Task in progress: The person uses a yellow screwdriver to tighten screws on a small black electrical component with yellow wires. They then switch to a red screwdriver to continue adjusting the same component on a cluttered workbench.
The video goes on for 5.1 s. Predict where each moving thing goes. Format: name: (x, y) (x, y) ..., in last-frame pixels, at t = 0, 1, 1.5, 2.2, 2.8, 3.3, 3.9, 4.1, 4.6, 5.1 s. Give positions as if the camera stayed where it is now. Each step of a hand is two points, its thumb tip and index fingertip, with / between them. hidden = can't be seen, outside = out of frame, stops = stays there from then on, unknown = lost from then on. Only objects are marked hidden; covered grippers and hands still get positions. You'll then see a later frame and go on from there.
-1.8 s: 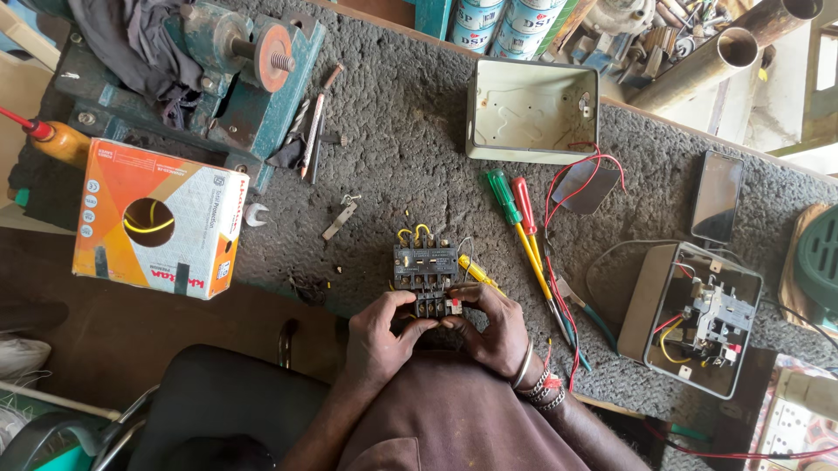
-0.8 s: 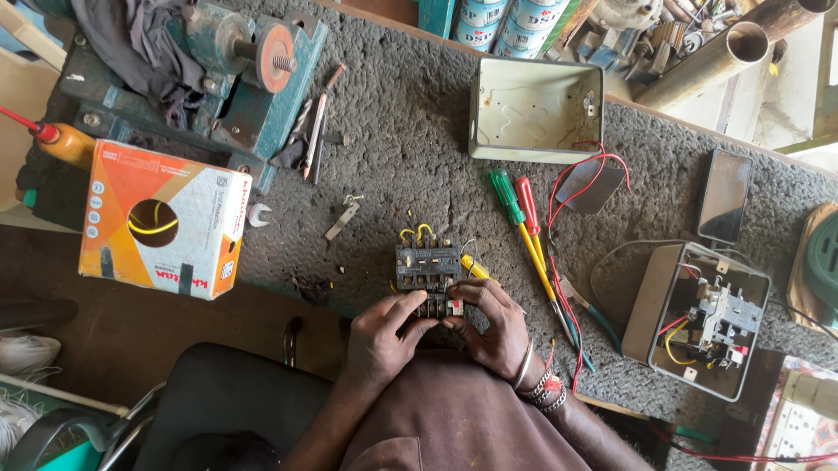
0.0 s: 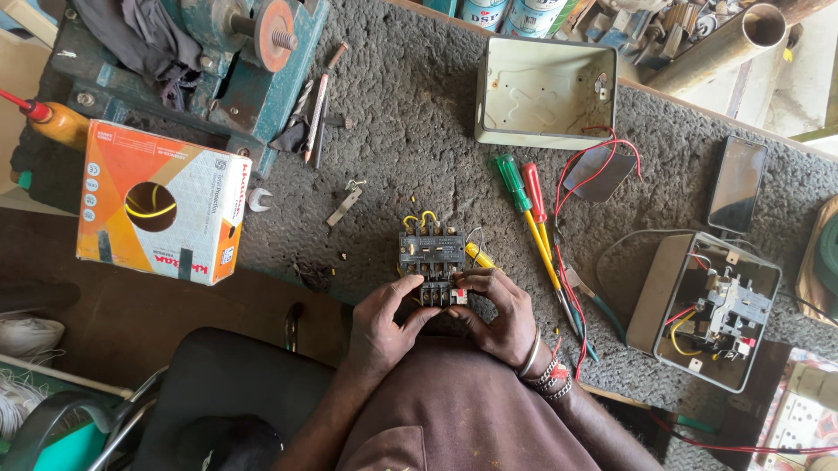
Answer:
yellow screwdriver: (486, 264) (491, 266) (526, 257) (482, 272) (468, 273) (463, 272) (466, 274) (478, 273) (451, 267) (448, 270)
left hand: (436, 309)/(418, 276) (436, 308)/(404, 265) (440, 313)/(407, 262) (443, 315)/(408, 263) (442, 314)/(408, 262) stops
right hand: (449, 314)/(460, 284) (485, 273)/(497, 246) (524, 261)/(540, 239) (484, 281)/(503, 258) (468, 280)/(471, 258) (473, 277)/(464, 265) (471, 277)/(465, 249) (474, 280)/(498, 253) (441, 275)/(457, 242) (440, 275)/(455, 249)

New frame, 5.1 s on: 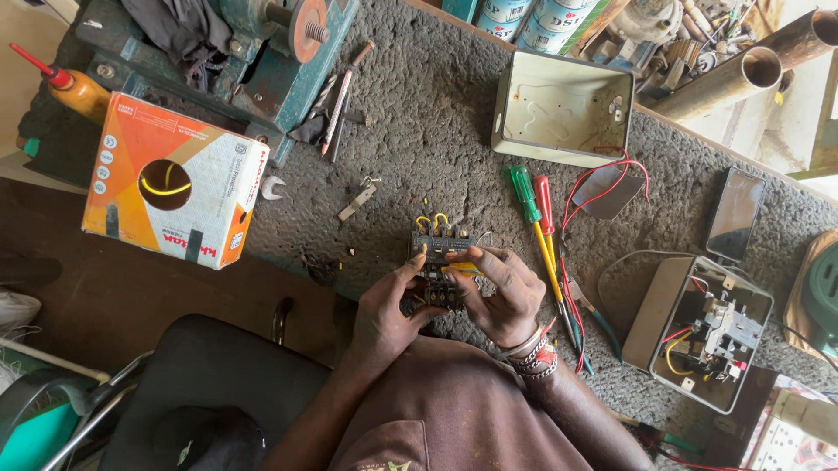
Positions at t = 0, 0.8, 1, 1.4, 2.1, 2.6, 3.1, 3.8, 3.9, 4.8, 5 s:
yellow screwdriver: (461, 267) (467, 266) (454, 269) (450, 288) (484, 270) (509, 257) (501, 268) (493, 265) (491, 262) stops
left hand: (446, 314)/(420, 254) (446, 314)/(422, 254) (446, 314)/(421, 253) (449, 315)/(421, 256) (448, 313)/(422, 261) (445, 311)/(424, 260) (446, 306)/(424, 264) (447, 305)/(418, 221) (448, 304)/(420, 221) (449, 305)/(437, 224) (451, 304)/(435, 225)
right hand: (451, 272)/(471, 246) (455, 268)/(479, 238) (445, 278)/(463, 250) (450, 292)/(430, 276) (463, 279)/(438, 258) (515, 268)/(543, 236) (502, 280)/(523, 257) (468, 319)/(468, 223) stops

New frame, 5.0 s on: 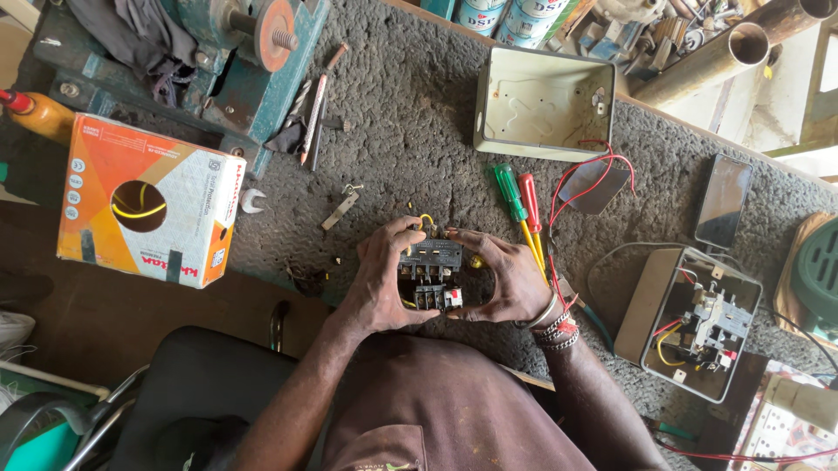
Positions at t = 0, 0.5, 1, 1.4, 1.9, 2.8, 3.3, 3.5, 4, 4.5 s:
yellow screwdriver: (477, 262) (490, 259) (514, 290) (468, 279) (451, 279) (444, 279) (442, 277) (441, 276) (478, 273) (473, 276)
right hand: (457, 318)/(454, 233) (463, 323)/(477, 224) (523, 304)/(542, 279) (473, 289)/(489, 267) (437, 301)/(460, 270) (463, 291)/(450, 283) (442, 318)/(436, 285) (451, 281)/(444, 262) (501, 276)/(501, 267) (476, 283)/(488, 262)

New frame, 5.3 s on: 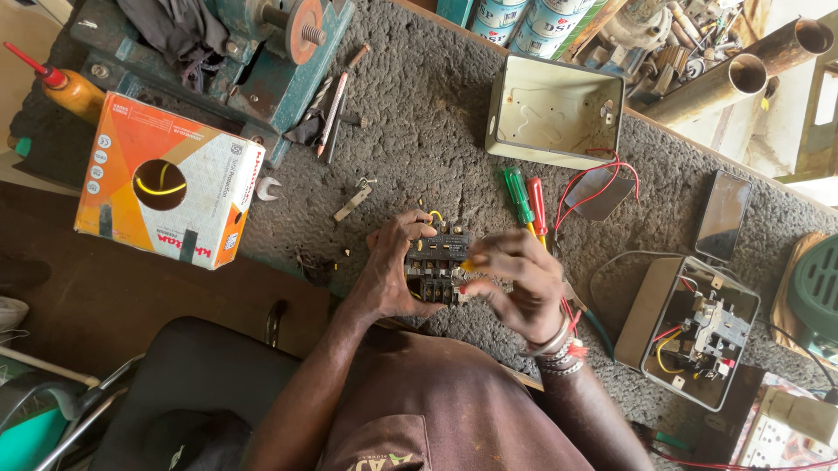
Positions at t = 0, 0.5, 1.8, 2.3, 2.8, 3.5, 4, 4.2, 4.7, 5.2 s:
yellow screwdriver: (469, 266) (461, 267) (444, 269) (517, 297) (492, 313) (492, 311) stops
left hand: (446, 307)/(429, 230) (444, 309)/(431, 230) (447, 316)/(431, 233) (445, 314)/(398, 259) (429, 306)/(419, 281) (430, 305)/(418, 284) (431, 305)/(421, 284) stops
right hand: (466, 289)/(476, 263) (469, 272)/(478, 257) (446, 267)/(440, 244) (480, 312)/(486, 281) (454, 316)/(458, 282) (457, 316)/(457, 280) (461, 312)/(458, 280) (471, 306)/(459, 280) (461, 312)/(462, 283) (461, 310)/(460, 283)

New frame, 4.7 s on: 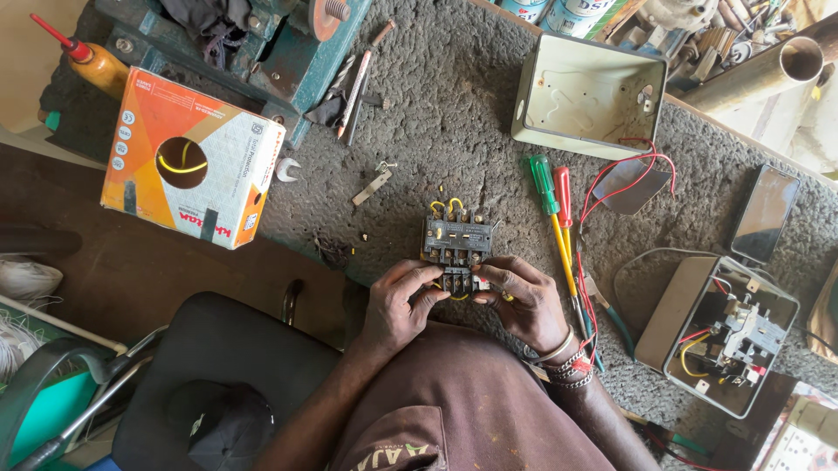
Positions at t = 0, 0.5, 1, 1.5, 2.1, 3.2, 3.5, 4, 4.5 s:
yellow screwdriver: (507, 296) (505, 295) (506, 296) (509, 296) (528, 283) (485, 276) (482, 283) (470, 296) (465, 306)
left hand: (446, 290)/(439, 270) (445, 289)/(440, 268) (445, 289)/(441, 268) (445, 288)/(440, 267) (446, 290)/(439, 268) (445, 292)/(440, 264) (444, 293)/(439, 266) (444, 292)/(424, 248) (446, 292)/(419, 237)
right hand: (475, 299)/(477, 270) (475, 297)/(476, 270) (477, 295)/(476, 269) (474, 296)/(485, 263) (517, 290)/(518, 282) (476, 278)/(499, 265) (468, 284)/(494, 277) (460, 294)/(477, 302) (458, 320)/(470, 320)

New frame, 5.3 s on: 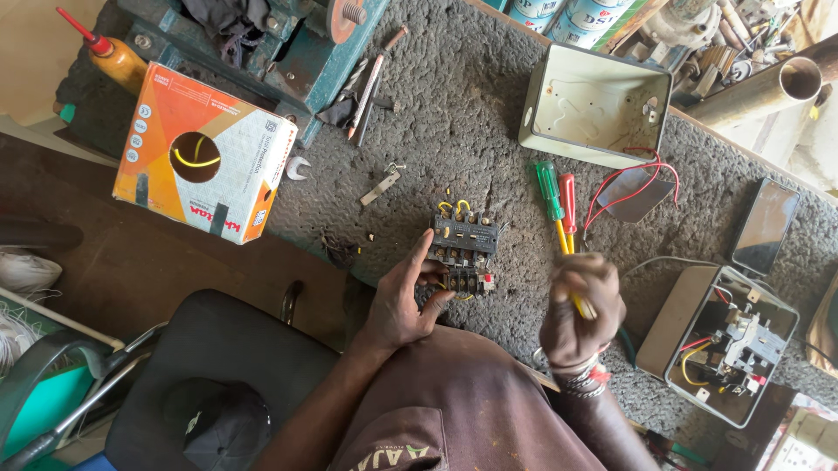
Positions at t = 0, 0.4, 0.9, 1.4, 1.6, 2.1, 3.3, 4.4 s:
yellow screwdriver: (579, 304) (507, 283) (515, 278) (511, 277) (509, 278) (513, 272) (518, 264) (518, 261)
left hand: (453, 294)/(426, 230) (455, 295)/(428, 215) (453, 290)/(437, 208) (452, 287)/(431, 235) (451, 287)/(431, 236) (453, 284)/(439, 229) (468, 292)/(461, 222) (473, 288)/(457, 225)
right hand: (547, 285)/(557, 279) (477, 317)/(508, 216) (480, 303)/(501, 222) (477, 305)/(500, 221) (475, 306)/(501, 219) (477, 303)/(502, 216) (482, 303)/(506, 205) (485, 303)/(499, 215)

